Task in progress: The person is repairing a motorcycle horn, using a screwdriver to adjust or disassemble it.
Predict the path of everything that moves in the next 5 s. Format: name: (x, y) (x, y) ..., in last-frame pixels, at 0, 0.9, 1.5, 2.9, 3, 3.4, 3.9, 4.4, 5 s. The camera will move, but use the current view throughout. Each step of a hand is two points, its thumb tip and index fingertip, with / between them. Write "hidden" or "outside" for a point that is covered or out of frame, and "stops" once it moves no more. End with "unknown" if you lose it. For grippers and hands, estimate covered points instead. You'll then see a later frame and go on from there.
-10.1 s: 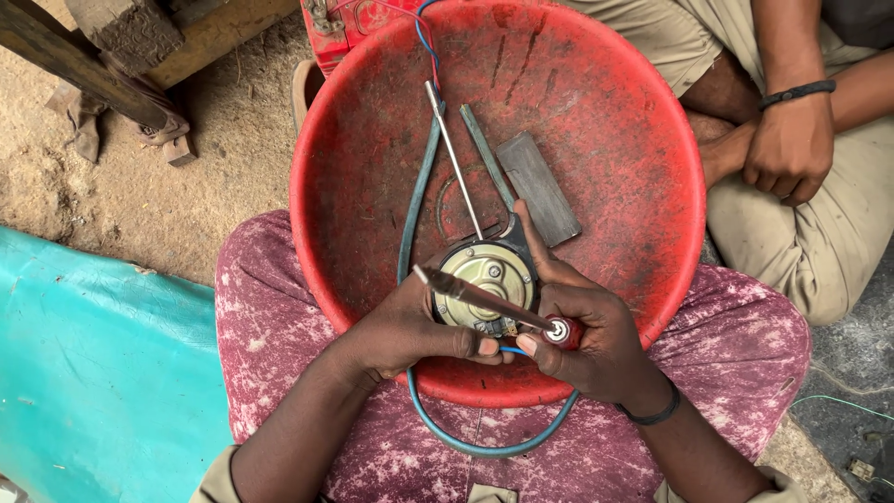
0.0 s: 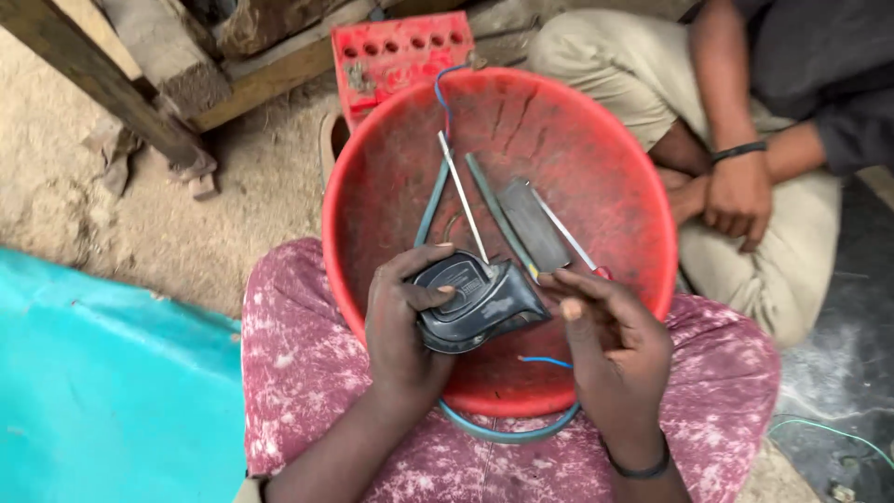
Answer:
black and brass motorcycle horn: (472, 302) (497, 313) (467, 209) (451, 246) (453, 245) (473, 244) (484, 244) (481, 247) (458, 234)
grey-blue cable with blue and red wires: (506, 437) (506, 437) (506, 437) (506, 437) (506, 437) (481, 424) (479, 414) (479, 410) (502, 411)
left hand: (473, 301)/(438, 287) (502, 362)/(491, 252) (440, 204)/(484, 187) (421, 226)/(461, 217) (421, 224)/(465, 217) (461, 231)/(480, 217) (512, 267)/(506, 227) (516, 270)/(505, 233) (497, 257)/(482, 226)
right hand: (564, 301)/(559, 271) (568, 310)/(558, 290) (607, 306)/(599, 291) (574, 374)/(549, 346) (551, 428)/(524, 386) (534, 322)/(524, 317) (540, 296)/(538, 305) (556, 287)/(537, 302) (584, 310)/(576, 306)

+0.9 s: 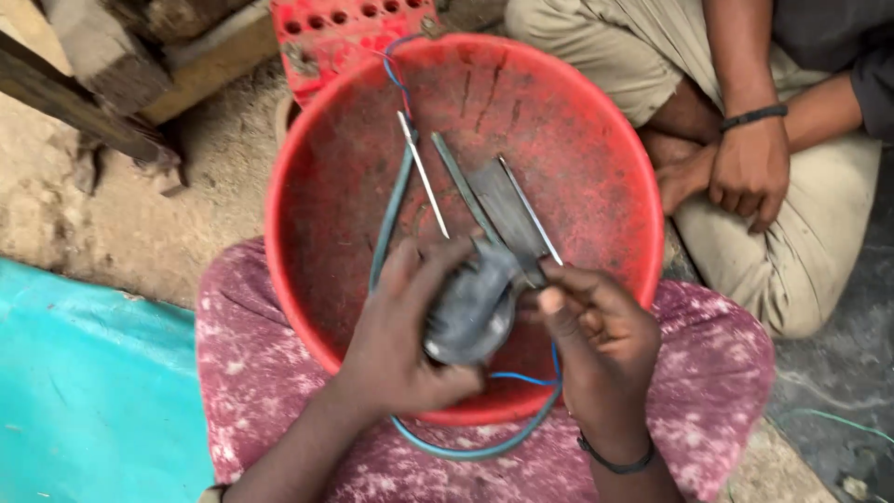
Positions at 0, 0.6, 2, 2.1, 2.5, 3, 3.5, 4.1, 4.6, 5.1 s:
black and brass motorcycle horn: (472, 300) (435, 182) (424, 223) (427, 222) (448, 220) (459, 220) (456, 224) (432, 209) (435, 211) (492, 247)
grey-blue cable with blue and red wires: (468, 454) (468, 454) (468, 454) (468, 454) (447, 422) (440, 413) (439, 410) (471, 407) (482, 412) (472, 389)
left hand: (477, 355)/(463, 232) (399, 180)/(456, 153) (388, 204)/(436, 189) (388, 201)/(440, 188) (430, 208)/(457, 186) (487, 247)/(487, 198) (493, 250)/(486, 204) (474, 235)/(461, 197) (476, 236)/(472, 201) (521, 289)/(523, 240)
right hand: (555, 293)/(545, 269) (601, 287)/(593, 269) (561, 365)/(535, 332) (535, 424)/(507, 376) (519, 305)/(509, 299) (527, 275)/(526, 283) (543, 265)/(524, 281) (578, 287)/(570, 282) (586, 411)/(587, 393) (562, 293)/(561, 288)

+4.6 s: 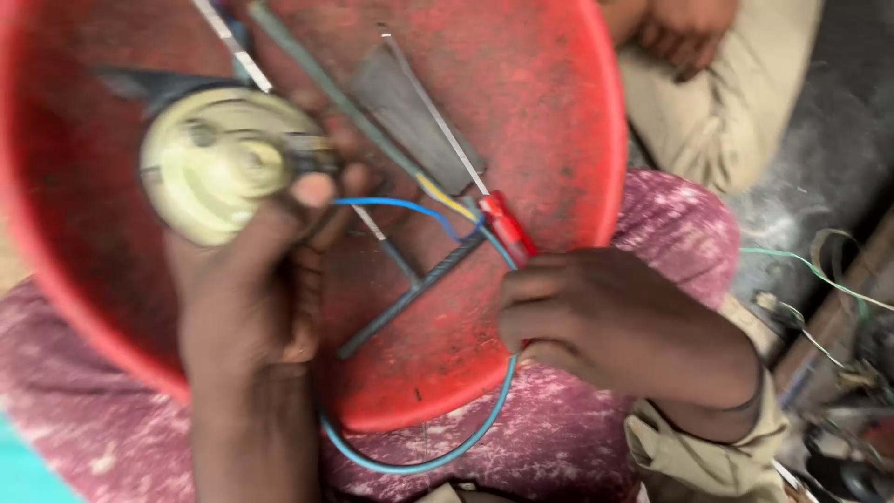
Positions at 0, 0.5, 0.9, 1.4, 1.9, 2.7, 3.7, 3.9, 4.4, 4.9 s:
black and brass motorcycle horn: (226, 159) (347, 204) (362, 210) (359, 210) (364, 211) (362, 208) (365, 211) stops
grey-blue cable with blue and red wires: (405, 468) (380, 481) stops
left hand: (316, 187)/(291, 118) (411, 269)/(394, 172) (422, 277)/(403, 180) (419, 282)/(401, 177) (425, 285)/(407, 178) (420, 283)/(403, 175) (426, 286)/(402, 177) stops
right hand: (526, 352)/(524, 337) (471, 235)/(467, 227) (453, 237)/(464, 246) (454, 240)/(462, 246) (457, 239)/(465, 248) stops

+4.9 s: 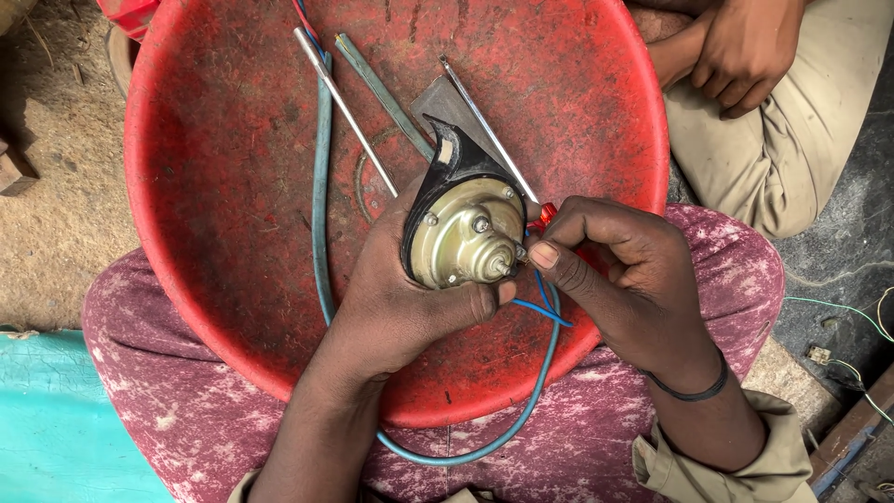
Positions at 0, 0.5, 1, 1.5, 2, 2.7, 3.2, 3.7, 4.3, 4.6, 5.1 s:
black and brass motorcycle horn: (464, 224) (463, 220) (467, 223) (445, 208) (312, 166) (216, 161) (215, 160) (217, 160) (226, 160) (231, 157) (252, 161)
red-handled screwdriver: (521, 176) (521, 176) (521, 176) (521, 176) (546, 137) (509, 220) (507, 214) (499, 213) (514, 218) (521, 216) (528, 224)
grey-blue cable with blue and red wires: (450, 461) (451, 461) (451, 460) (447, 464) (427, 483) (422, 502) (424, 502) (426, 501) (429, 496) (425, 494) (432, 487)
left hand: (510, 298)/(497, 196) (511, 296)/(498, 193) (513, 300)/(501, 197) (498, 281)/(484, 187) (385, 229)/(333, 143) (309, 219)/(229, 139) (317, 218)/(238, 129) (315, 215)/(248, 130) (309, 216)/(220, 156) (313, 219)/(225, 153) (317, 223)/(226, 151)
right hand: (540, 255)/(544, 268) (552, 258)/(555, 274) (544, 258)/(549, 273) (578, 205)/(569, 177) (614, 206)/(634, 159) (617, 253)/(621, 210) (617, 248)/(622, 207) (601, 254)/(608, 214) (613, 246)/(618, 197) (616, 248)/(621, 197) (611, 273)/(611, 212)

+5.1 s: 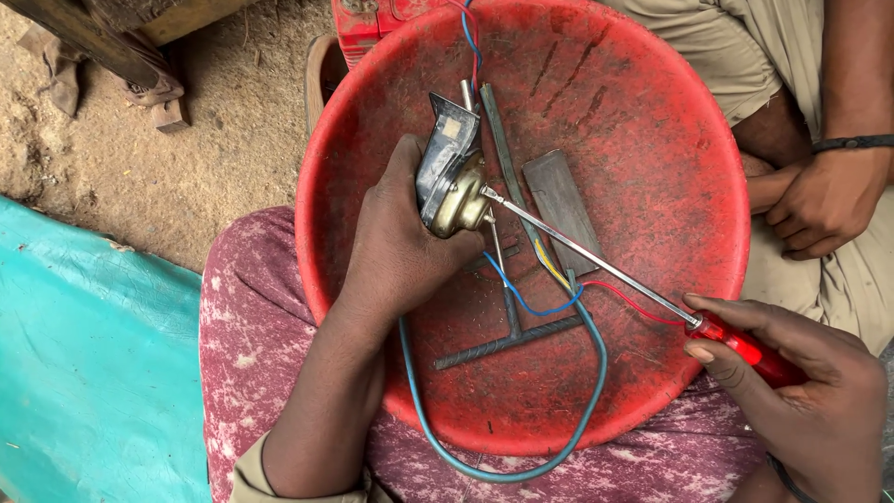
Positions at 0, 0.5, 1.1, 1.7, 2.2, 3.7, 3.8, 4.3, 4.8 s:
black and brass motorcycle horn: (453, 177) (454, 177) (457, 169) (525, 210) (555, 238) (564, 252) stops
red-handled screwdriver: (640, 286) (643, 286) (797, 248) (809, 241) (691, 220) (642, 216) (640, 216) (656, 219) (639, 217)
left hand: (476, 236)/(438, 166) (478, 235)/(442, 166) (489, 227)/(466, 160) (554, 270)/(547, 182) (581, 304)/(583, 216) (580, 322)/(596, 246) stops
right hand: (695, 350)/(706, 300) (696, 335)/(722, 296) (778, 315)/(800, 290) (695, 338)/(748, 326) (621, 307)/(657, 304) (609, 307)/(625, 309) (608, 308)/(624, 309) (617, 311)/(632, 312) (608, 306)/(623, 311)

